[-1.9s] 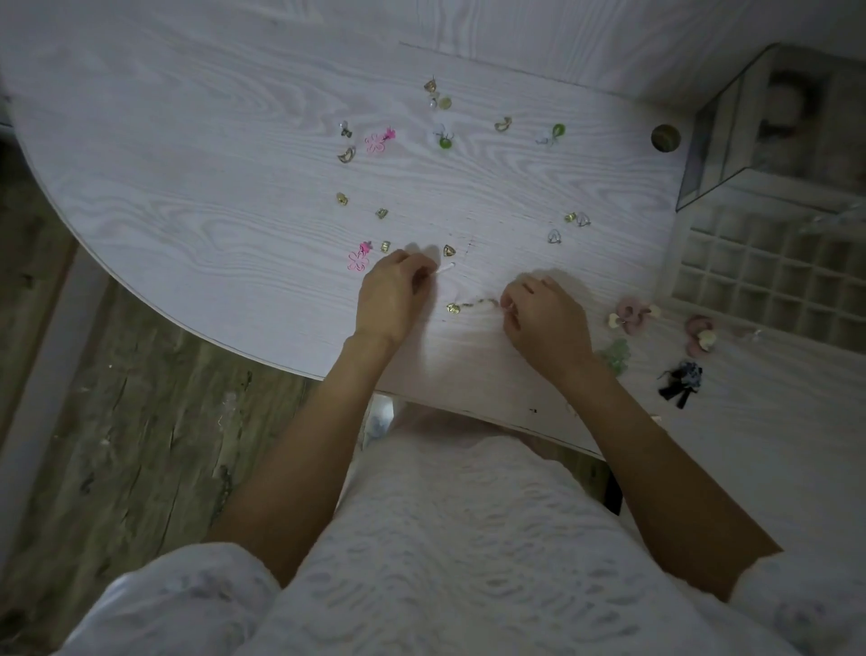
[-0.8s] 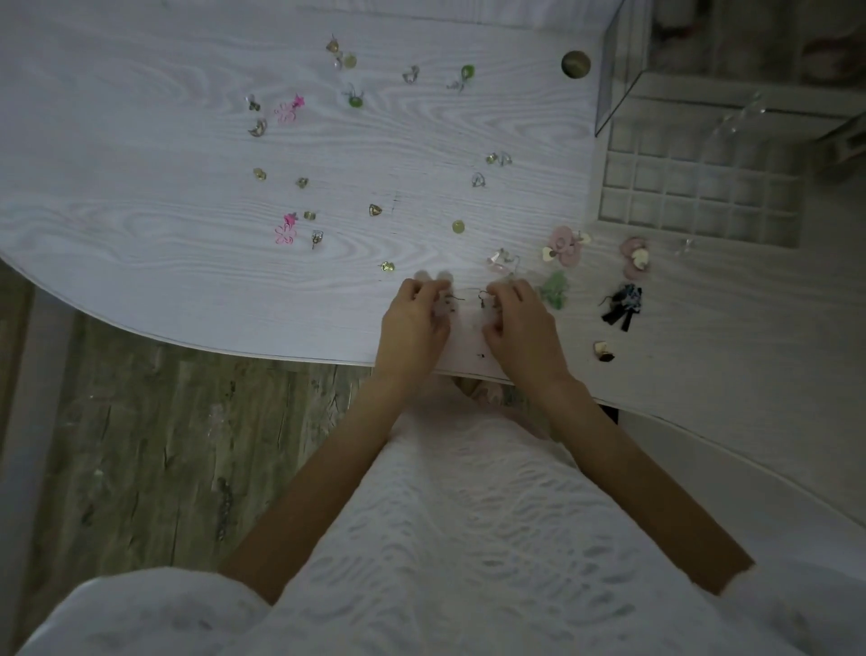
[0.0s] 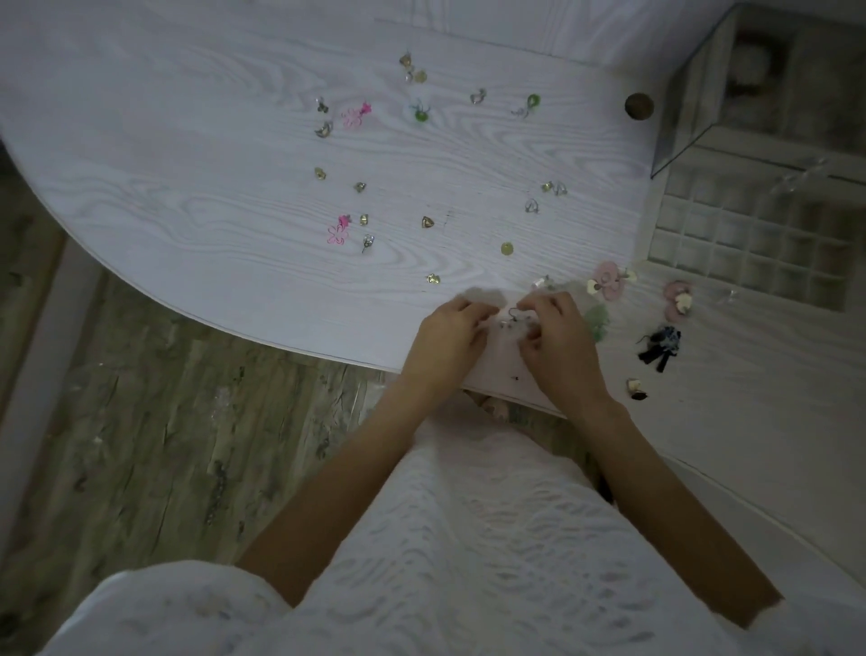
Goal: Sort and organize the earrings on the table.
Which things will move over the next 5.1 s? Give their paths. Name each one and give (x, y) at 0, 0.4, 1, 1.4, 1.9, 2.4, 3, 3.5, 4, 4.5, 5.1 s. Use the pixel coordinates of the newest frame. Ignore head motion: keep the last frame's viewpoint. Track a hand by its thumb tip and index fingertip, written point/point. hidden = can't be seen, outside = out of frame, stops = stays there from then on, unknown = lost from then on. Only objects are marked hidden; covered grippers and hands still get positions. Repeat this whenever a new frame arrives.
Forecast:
bright pink earring: (340, 229) (340, 229) (336, 222) (327, 221) (475, 250) (538, 244) (570, 233) (581, 245) stops
bright pink earring: (359, 115) (359, 115) (351, 119) (396, 169) (513, 224) (589, 234) stops
round gold disc earring: (507, 249) (507, 249) (507, 249) (507, 249) (507, 249) hidden hidden hidden (518, 230) (498, 243) (479, 231)
yellow-gold stud earring: (433, 279) (433, 279) (433, 279) (433, 279) (433, 279) (433, 279) (433, 279) (433, 279) (433, 279) (439, 272) (435, 252)
left hand: (480, 325)/(493, 307) (336, 246)/(337, 226) (335, 229)/(332, 224) (333, 220)/(327, 223) (477, 251)/(481, 247) (537, 249)/(539, 229) (565, 237)/(562, 222) (550, 240)/(570, 227) (430, 293)/(422, 261) (438, 275)/(435, 269) (371, 199)/(372, 186)
right hand: (530, 339)/(519, 311) (490, 261)/(478, 242) (365, 120)/(341, 97) (413, 166)/(395, 165) (524, 223)/(510, 217) (599, 230)/(597, 227) (598, 247)/(601, 216) (601, 251)/(609, 217) (521, 228)/(516, 220) (505, 246)/(500, 240) (482, 233)/(481, 229)

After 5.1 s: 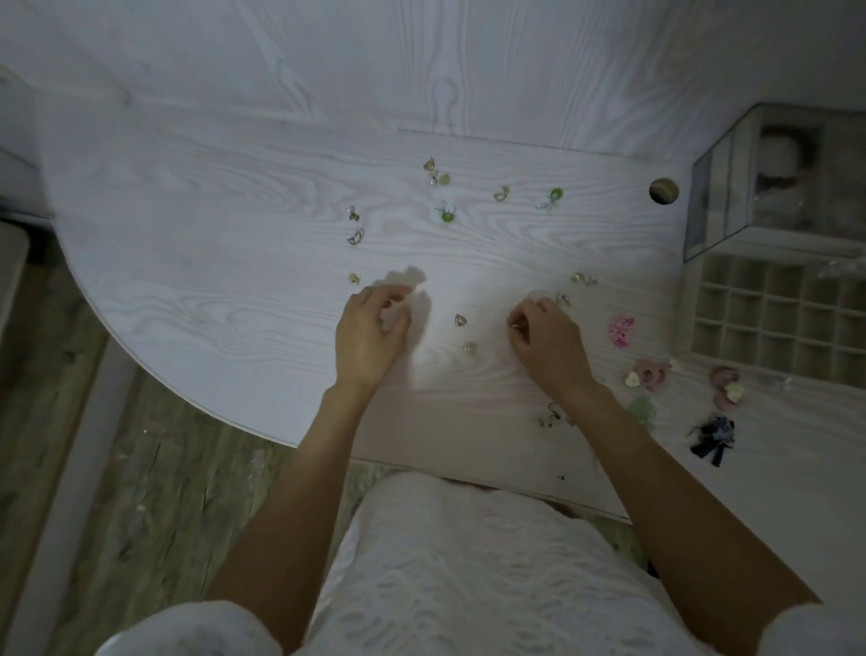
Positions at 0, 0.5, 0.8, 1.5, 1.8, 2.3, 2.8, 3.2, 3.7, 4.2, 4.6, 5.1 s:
round gold disc earring: (513, 325) (495, 299) (499, 282) (513, 248) (512, 246) (511, 263) stops
round gold disc earring: (444, 179) (444, 179) (444, 179) (487, 223) (506, 243) (505, 257) stops
green bead flower earring: (447, 212) (447, 212) (447, 212) (447, 212) (447, 212) (463, 214) (480, 216) (556, 220) (555, 229) stops
green bead flower earring: (552, 197) (552, 197) (552, 197) (552, 197) (552, 197) (552, 197) (570, 215) (579, 235) (571, 234) (568, 231) stops
gold crescent earring: (356, 237) (356, 237) (356, 237) (356, 237) (356, 237) (356, 237) (356, 237) (356, 237) (356, 237) (356, 237) (356, 237) (391, 234)
left hand: (405, 306)/(406, 291) (381, 238)/(374, 212) (418, 200)/(424, 181) (487, 230)/(486, 230) (503, 237)/(499, 238) (462, 222)/(466, 200) (480, 220)/(482, 215) (554, 229)/(556, 204) (543, 242)/(556, 209) (456, 211)/(469, 193) (388, 247)/(373, 226) (393, 244)/(397, 236)
right hand: (516, 326)/(514, 322) (499, 299)/(496, 296) (502, 284)/(499, 277) (517, 250)/(520, 240) (515, 254)/(516, 242) (524, 257)/(524, 238) (560, 215)/(558, 213) (598, 222)/(592, 221) (582, 247)/(581, 212) (553, 220)/(539, 205) (458, 227)/(445, 208) (453, 233)/(438, 209)

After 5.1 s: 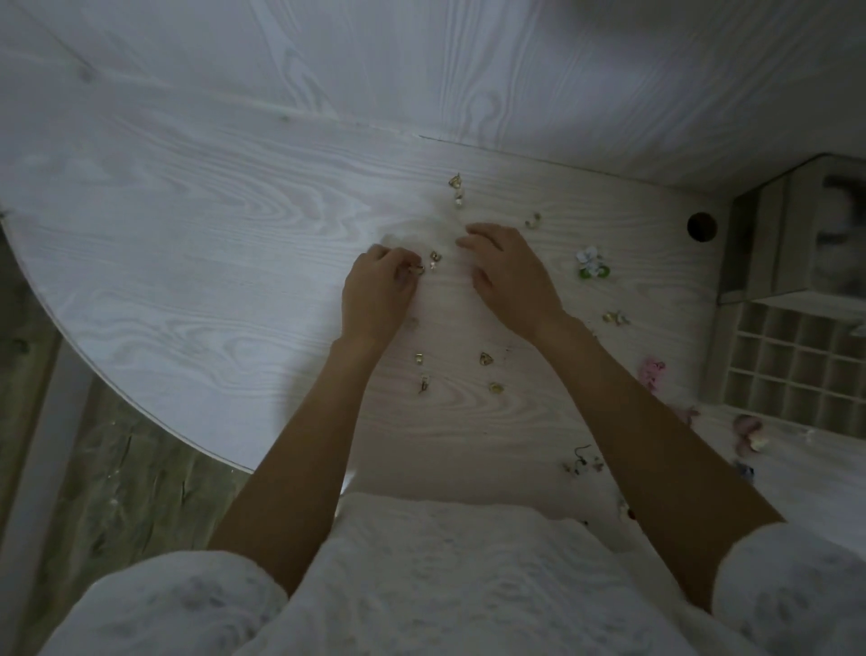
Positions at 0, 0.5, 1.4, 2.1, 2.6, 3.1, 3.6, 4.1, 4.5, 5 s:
gold crescent earring: (417, 269) (459, 293) (528, 249) hidden hidden hidden (527, 250) stops
gold crescent earring: (533, 220) (534, 231) (536, 250) hidden hidden hidden hidden hidden hidden (534, 255)
gold pearl earring: (434, 258) (434, 258) (434, 258) (434, 250) (445, 252) (481, 269) (484, 274) (491, 282) stops
gold pearl earring: (459, 199) (459, 199) (459, 199) (460, 207) (487, 231) (489, 268) (493, 274) stops
gold heart earring: (455, 183) (455, 183) (455, 183) (455, 183) (455, 183) (455, 183) (455, 183) (455, 183) (445, 199) (447, 325)
left hand: (413, 274)/(417, 263) (457, 293)/(453, 287) (509, 251)/(518, 232) (439, 258)/(438, 243) (448, 253)/(443, 242) (470, 287)/(478, 252) (474, 288)/(481, 266) (388, 271)/(387, 257) (391, 331)/(394, 310) (427, 374)/(426, 353)
right hand: (481, 267)/(465, 238) (545, 239)/(527, 224) (543, 253)/(541, 226) (465, 212)/(463, 210) (500, 241)/(483, 223) (496, 282)/(490, 258) (494, 276)/(492, 268) (497, 224)/(492, 209) (456, 197)/(448, 198) (459, 323)/(456, 325)

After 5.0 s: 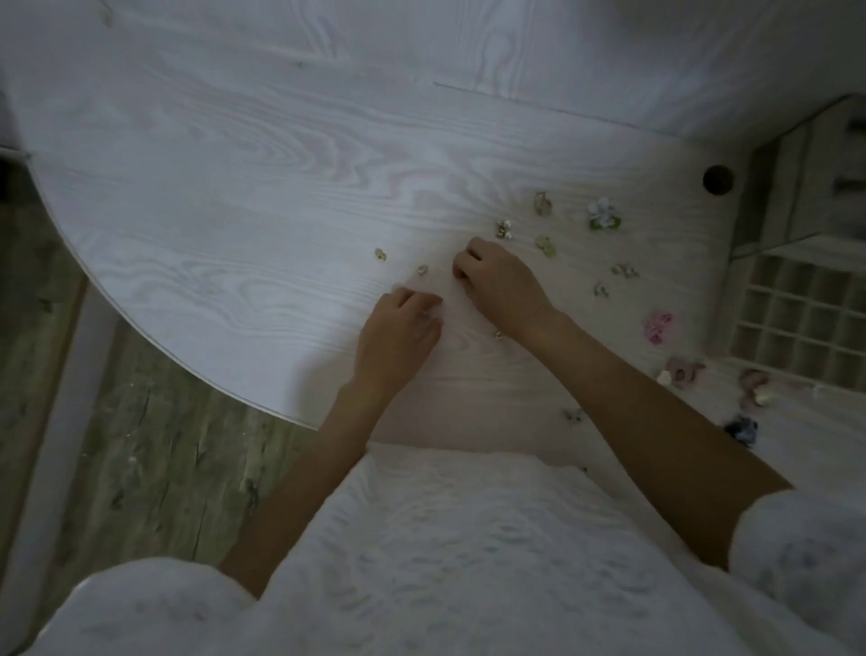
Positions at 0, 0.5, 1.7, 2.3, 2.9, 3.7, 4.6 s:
yellow-gold stud earring: (498, 334) (498, 334) (498, 334) (498, 334) (498, 334) (504, 337) (528, 331)
yellow-gold stud earring: (380, 254) (380, 254) (380, 254) (380, 254) (380, 254) (380, 254) (411, 273)
gold heart earring: (457, 275) (494, 298) stops
small metallic stud earring: (422, 269) (422, 269) (420, 276) (425, 282) (443, 268) (476, 251) (476, 251)
small metallic stud earring: (430, 329) (430, 327) (433, 335) (450, 309) (491, 264) (483, 255) (483, 255)
left hand: (436, 320)/(436, 300) (440, 333)/(444, 314) (415, 283)/(420, 274) (421, 293)/(426, 282) (441, 266)/(439, 256) (400, 311)/(401, 292) (409, 278)/(403, 274)
right hand: (470, 272)/(466, 274) (508, 299)/(504, 287) (514, 337)/(505, 323) (466, 300)/(463, 302) (504, 265)/(494, 252) (507, 342)/(507, 329) (537, 335)/(531, 325)

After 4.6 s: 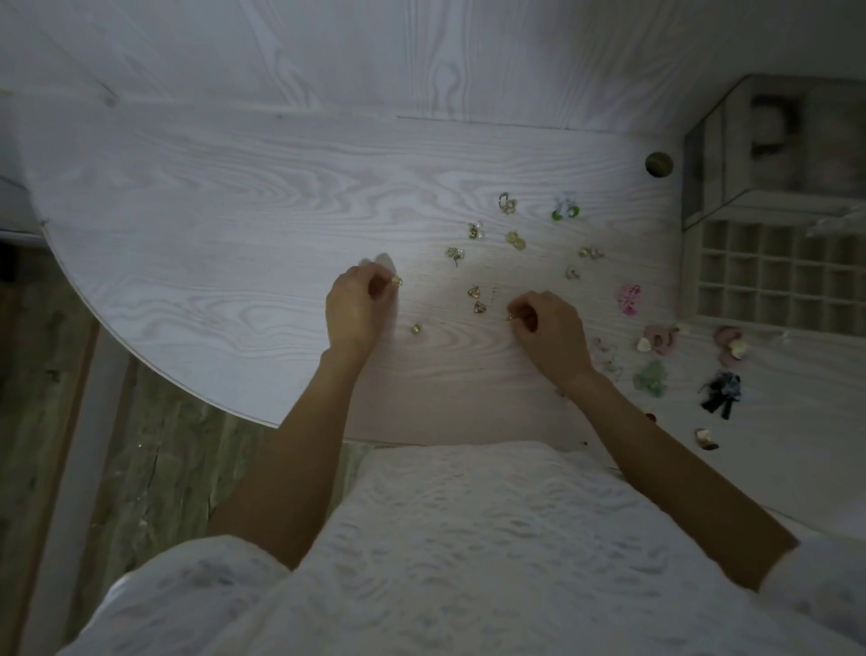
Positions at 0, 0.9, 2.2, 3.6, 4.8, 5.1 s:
yellow-gold stud earring: (510, 318) (479, 335) (481, 344) stops
yellow-gold stud earring: (395, 280) (472, 337) stops
gold heart earring: (474, 292) (474, 292) (486, 279) hidden (484, 277) (484, 277)
gold heart earring: (479, 307) (479, 307) (492, 281) hidden (493, 281) (493, 281)
silver heart earring: (572, 273) (572, 273) (572, 273) (540, 274) (538, 282) (538, 282)
silver heart earring: (595, 254) (595, 254) (595, 254) (547, 276) stops
small gold gem stud earring: (415, 329) (415, 329) (415, 329) (415, 329) (459, 312) (518, 312)
small gold gem stud earring: (583, 252) (583, 252) (583, 252) (583, 252) (576, 293) (558, 313)
left hand: (394, 285)/(389, 282) (468, 338)/(464, 334) (486, 276)/(485, 271) (540, 272)/(536, 268) (456, 317)/(457, 313) (514, 314)/(519, 311)
right hand: (518, 321)/(512, 312) (483, 338)/(481, 328) (500, 280)/(494, 265) (551, 273)/(549, 276) (588, 294)/(578, 297) (570, 315)/(558, 301)

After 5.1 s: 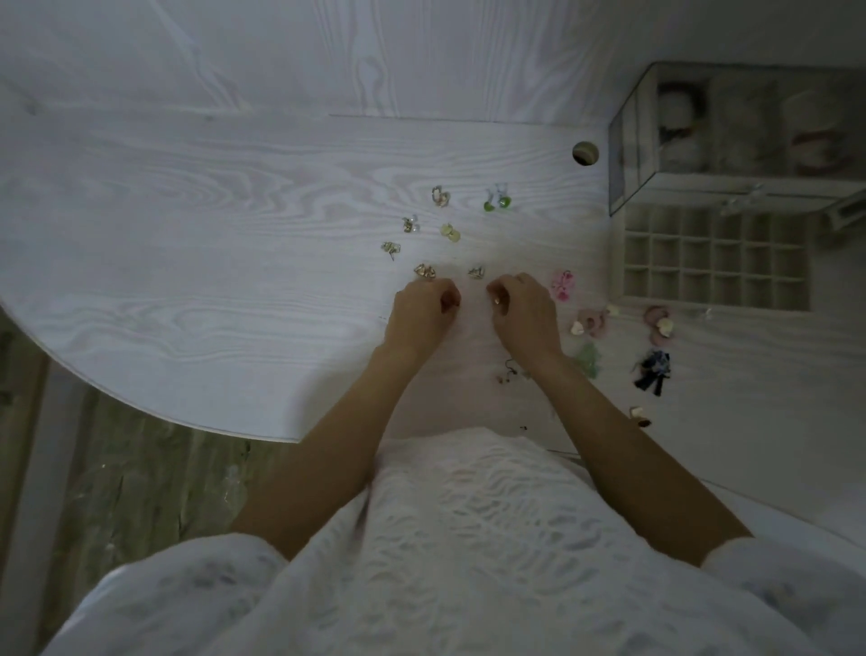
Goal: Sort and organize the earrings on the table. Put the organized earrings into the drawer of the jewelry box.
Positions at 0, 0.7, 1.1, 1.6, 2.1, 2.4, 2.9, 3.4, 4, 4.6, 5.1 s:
small gold gem stud earring: (455, 302) (473, 312) stops
dusty pink earrings with cream hearts: (659, 323) (659, 323) (659, 323) (659, 323) (659, 323) (671, 325) (679, 336) (669, 276) (638, 285) stops
left hand: (450, 304)/(455, 301) (466, 313)/(466, 300) (473, 310)/(473, 300) (492, 303)/(503, 292) (648, 345)/(656, 315) (645, 336)/(661, 305) (657, 321)/(655, 316) (641, 283)/(639, 276) (614, 300)/(630, 285) (641, 348)/(637, 325) (645, 367)/(639, 357)
right hand: (506, 302)/(494, 289) (497, 317)/(490, 293) (491, 314)/(482, 303) (513, 314)/(508, 299) (692, 339)/(691, 328) (673, 328)/(677, 323) (693, 343)/(689, 336) (682, 277)/(683, 267) (653, 281)/(646, 280) (699, 341)/(685, 327) (666, 371)/(672, 359)

